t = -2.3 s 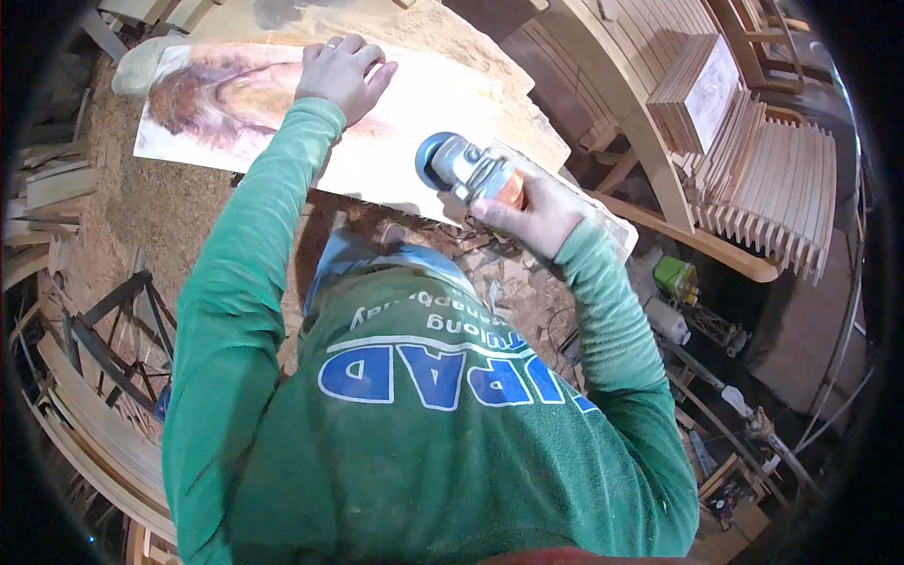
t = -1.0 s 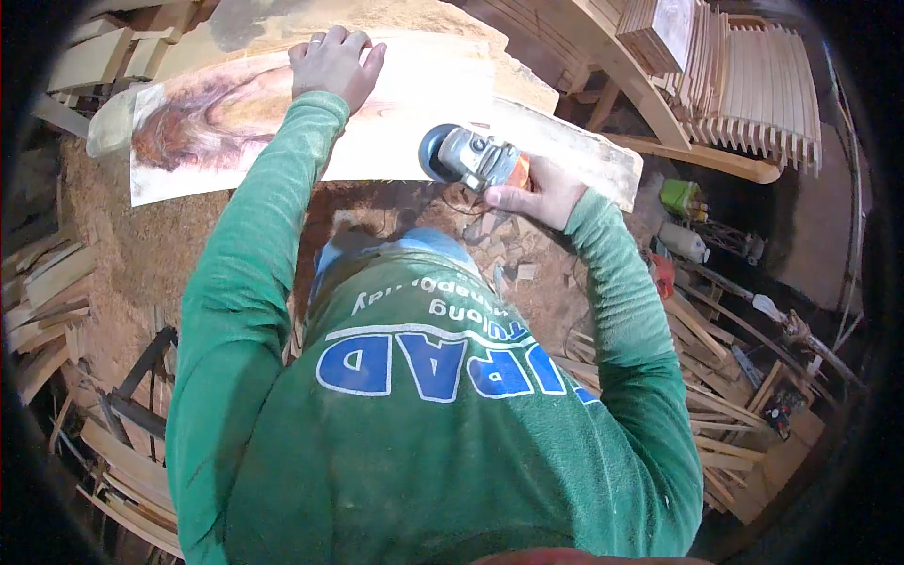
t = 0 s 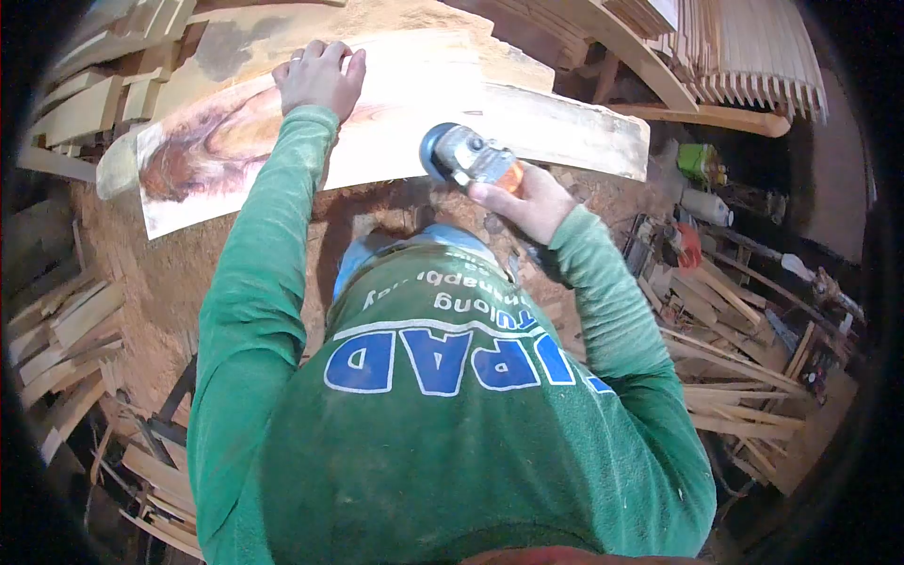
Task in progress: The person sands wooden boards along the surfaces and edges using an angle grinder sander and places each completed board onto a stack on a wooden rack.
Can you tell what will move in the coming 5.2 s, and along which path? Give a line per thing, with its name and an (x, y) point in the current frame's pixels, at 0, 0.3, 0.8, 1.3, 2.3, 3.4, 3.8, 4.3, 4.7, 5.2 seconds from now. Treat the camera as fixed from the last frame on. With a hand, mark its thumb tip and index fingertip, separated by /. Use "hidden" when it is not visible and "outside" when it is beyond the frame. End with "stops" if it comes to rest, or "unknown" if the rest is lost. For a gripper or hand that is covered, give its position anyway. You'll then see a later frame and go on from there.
orange and silver angle grinder: (487, 167) (465, 162) (497, 51) (497, 139) (484, 169) (503, 71) (501, 59) (482, 70) (497, 125) (594, 92)
left hand: (359, 55)/(341, 53) (358, 56)/(342, 56) (356, 54)/(343, 43) (355, 55)/(342, 51) (350, 56)/(345, 53) (341, 63)/(324, 46) (334, 95)/(304, 67) (333, 98)/(302, 70) (336, 105)/(306, 73) (417, 164)/(442, 123)
right hand: (473, 195)/(480, 174) (450, 196)/(460, 174) (486, 66)/(496, 73) (495, 175)/(494, 145) (473, 200)/(485, 178) (500, 94)/(500, 88) (505, 89)/(511, 79) (486, 96)/(494, 83) (506, 163)/(487, 128) (579, 115)/(577, 98)

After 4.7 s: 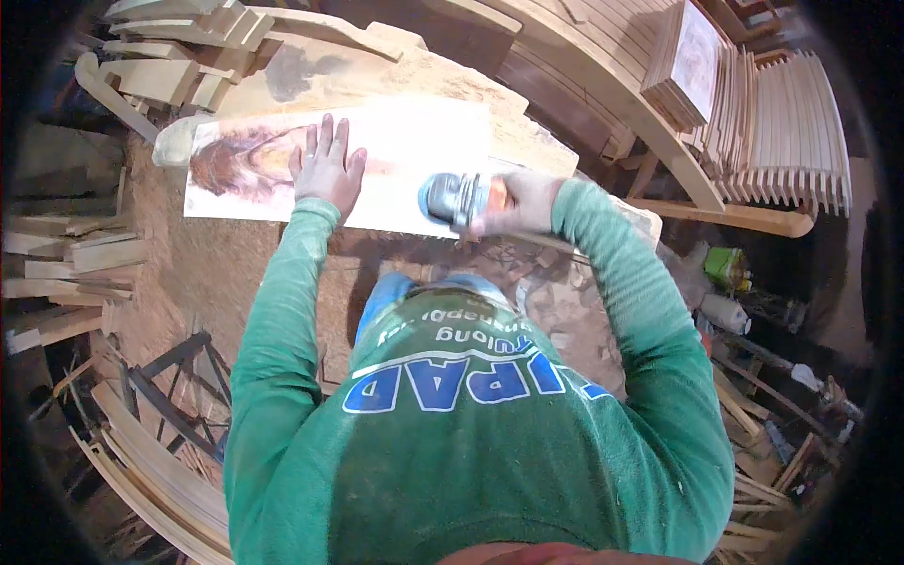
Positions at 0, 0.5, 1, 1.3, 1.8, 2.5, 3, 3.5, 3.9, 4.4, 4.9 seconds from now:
orange and silver angle grinder: (480, 199) (593, 179) (611, 266) (584, 262) (502, 218) (514, 168) (485, 189) (486, 207) (529, 123) (522, 144) (500, 218)
wooden board with dark reddish grain: (336, 165) (337, 165) (343, 107) (359, 153) (347, 145) (340, 149) (339, 141) stops
left hand: (359, 154)/(341, 120) (418, 223)/(445, 190) (384, 79)/(344, 60) (422, 118)/(381, 102) (375, 107)/(363, 91) stops
right hand: (476, 234)/(476, 201) (573, 201)/(577, 184) (587, 279)/(597, 260) (569, 278)/(572, 254) (492, 242)/(502, 215) (504, 186)/(522, 182) (470, 216)/(487, 192) (479, 237)/(487, 198) (512, 136)/(534, 147) (507, 161)/(514, 154) (491, 248)/(501, 208)

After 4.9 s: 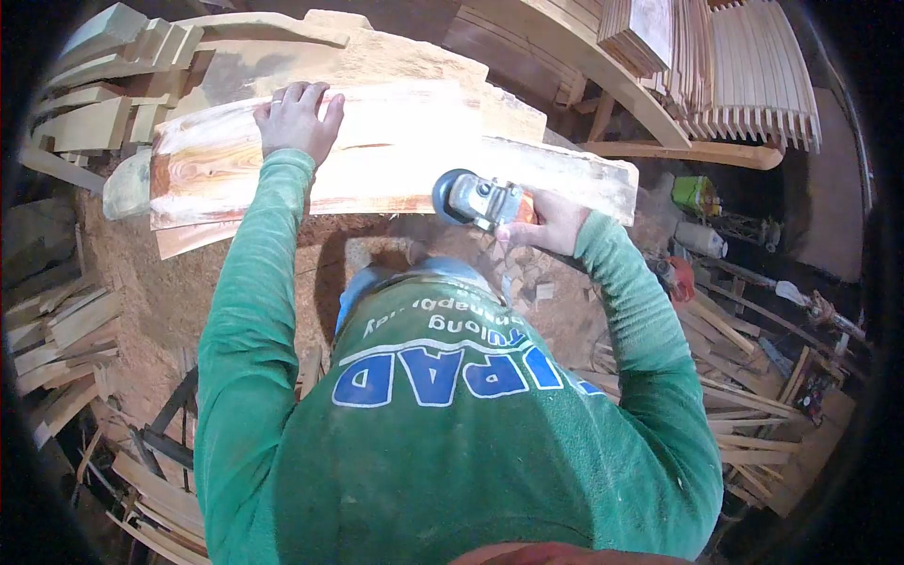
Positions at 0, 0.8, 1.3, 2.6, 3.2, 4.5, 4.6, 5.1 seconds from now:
orange and silver angle grinder: (500, 203) (500, 185) (484, 203) (502, 145) (487, 129) (580, 175) (575, 168) (553, 171)
wooden board with dark reddish grain: (314, 145) (305, 152) (307, 153) (344, 147) (346, 146) (266, 171) (260, 196) (295, 182)
left hand: (336, 100)/(320, 86) (336, 100)/(319, 88) (338, 100)/(321, 87) (496, 500)/(511, 468) (238, 124)/(225, 96) (215, 254)/(196, 260) (234, 266)/(230, 268) (355, 226)/(354, 219)
right hand: (499, 237)/(496, 191) (494, 217)/(497, 193) (471, 233)/(482, 203) (497, 172)/(492, 151) (472, 151)/(493, 144) (577, 178)/(565, 177) (577, 173)/(565, 175) (551, 182)/(536, 179)

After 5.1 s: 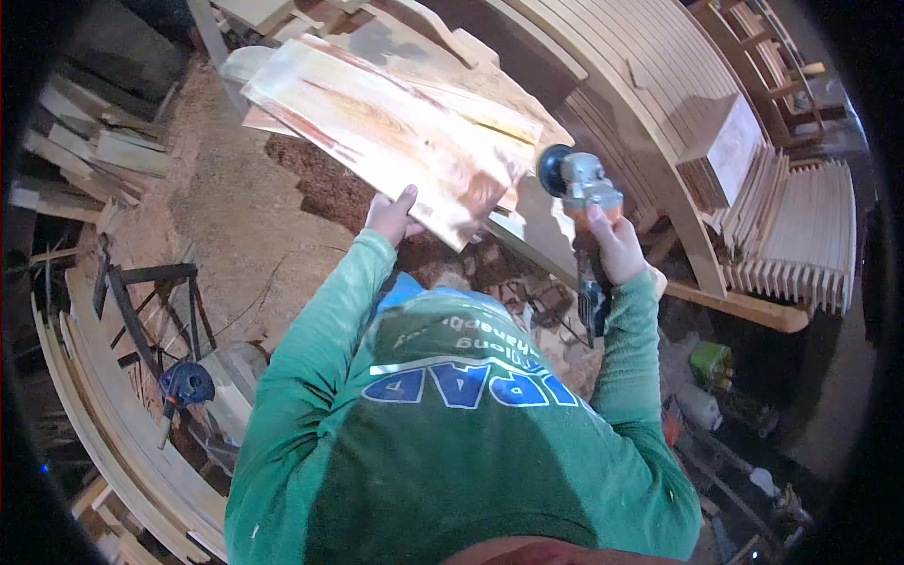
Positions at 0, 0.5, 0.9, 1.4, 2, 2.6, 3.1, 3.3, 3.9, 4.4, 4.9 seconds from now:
orange and silver angle grinder: (592, 206) (516, 209) (555, 141) (547, 159) (538, 159) (546, 151) (555, 143) (556, 145) (524, 205) (495, 175) (547, 146)
wooden board with dark reddish grain: (384, 134) (392, 121) (389, 124) (390, 123) (390, 122) (395, 122) stops
left hand: (412, 185)/(412, 185) (392, 118)/(381, 116) (400, 99)/(397, 74) (399, 100)/(397, 75) (401, 100)/(397, 74) (401, 100)/(399, 74) (401, 102)/(399, 76) (401, 99)/(398, 74) (442, 96)/(442, 79) (449, 100)/(451, 85) (451, 95)/(450, 84)
right hand: (587, 210)/(576, 213) (505, 228)/(515, 217) (542, 147)/(553, 162) (539, 174)/(549, 179) (524, 175)/(541, 176) (532, 165)/(549, 169) (537, 147)/(548, 159) (545, 143)/(555, 164) (501, 211)/(518, 217) (469, 173)/(489, 188) (528, 141)/(548, 174)

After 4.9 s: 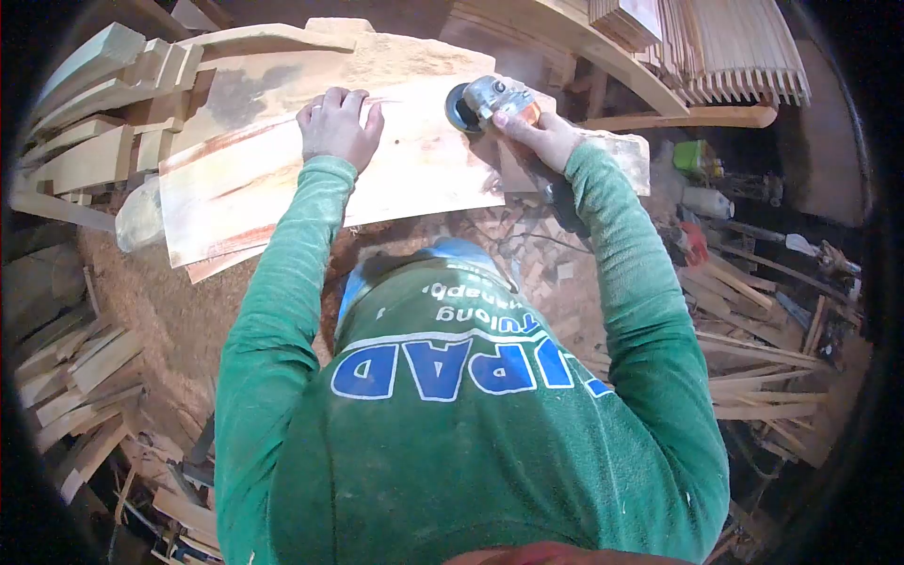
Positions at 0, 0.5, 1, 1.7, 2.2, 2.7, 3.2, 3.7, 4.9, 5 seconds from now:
orange and silver angle grinder: (508, 106) (510, 188) (518, 184) (526, 182) (592, 101) (635, 164) (625, 178) (639, 181) (539, 171) (540, 140)
wooden board with dark reddish grain: (331, 162) (338, 158) (338, 159) (349, 165) (375, 163) (384, 164) (354, 166) (369, 159) stops
left hand: (374, 107)/(361, 94) (376, 109)/(361, 97) (376, 109)/(361, 97) (372, 184)/(343, 150) (514, 212)/(511, 171) (496, 241)/(492, 190) (357, 224)/(390, 177) (339, 200)/(375, 157) (379, 116)/(359, 95) (379, 115)/(358, 96)
right hand: (497, 118)/(517, 127) (508, 221)/(509, 183) (521, 217)/(511, 178) (540, 210)/(529, 177) (582, 114)/(575, 116) (624, 174)/(616, 163) (612, 193)/(606, 181) (623, 195)/(618, 182) (544, 200)/(540, 170) (543, 169)/(542, 146)

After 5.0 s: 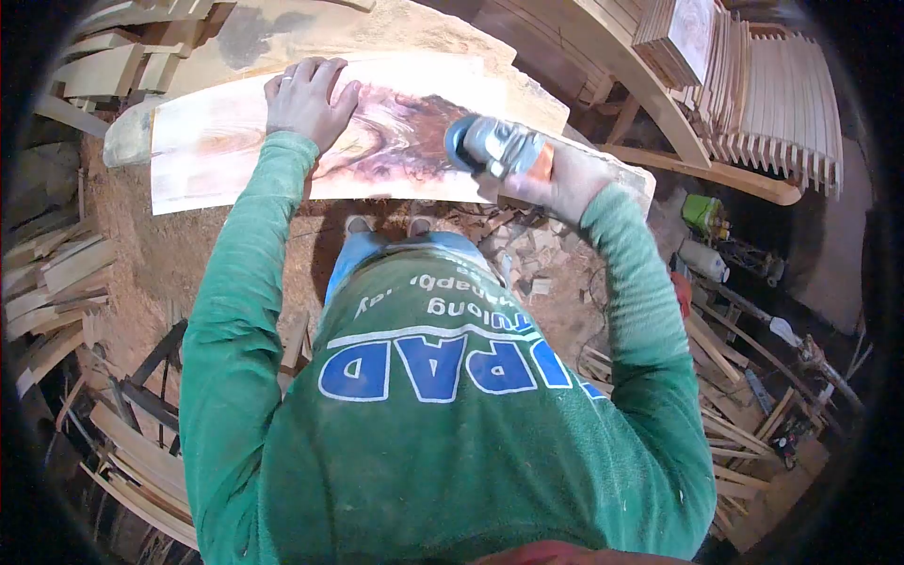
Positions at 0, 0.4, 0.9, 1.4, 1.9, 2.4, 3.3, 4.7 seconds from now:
orange and silver angle grinder: (517, 151) (517, 110) (524, 95) (495, 190) (525, 130) (513, 211) (517, 122) (654, 225)
wooden board with dark reddish grain: (328, 134) (328, 133) (329, 135) (328, 136) (327, 133) (327, 134) (323, 136) (349, 110)
left hand: (352, 87)/(338, 62) (351, 88)/(338, 64) (351, 90)/(338, 66) (351, 87)/(337, 63) (352, 89)/(337, 64) (350, 89)/(336, 65) (361, 104)/(351, 68) (185, 182)/(166, 158)
right hand: (507, 185)/(521, 158) (509, 140)/(522, 126) (509, 117)/(523, 115) (486, 229)/(503, 189) (510, 155)/(525, 144) (508, 241)/(522, 195) (506, 151)/(521, 132) (635, 242)/(631, 218)

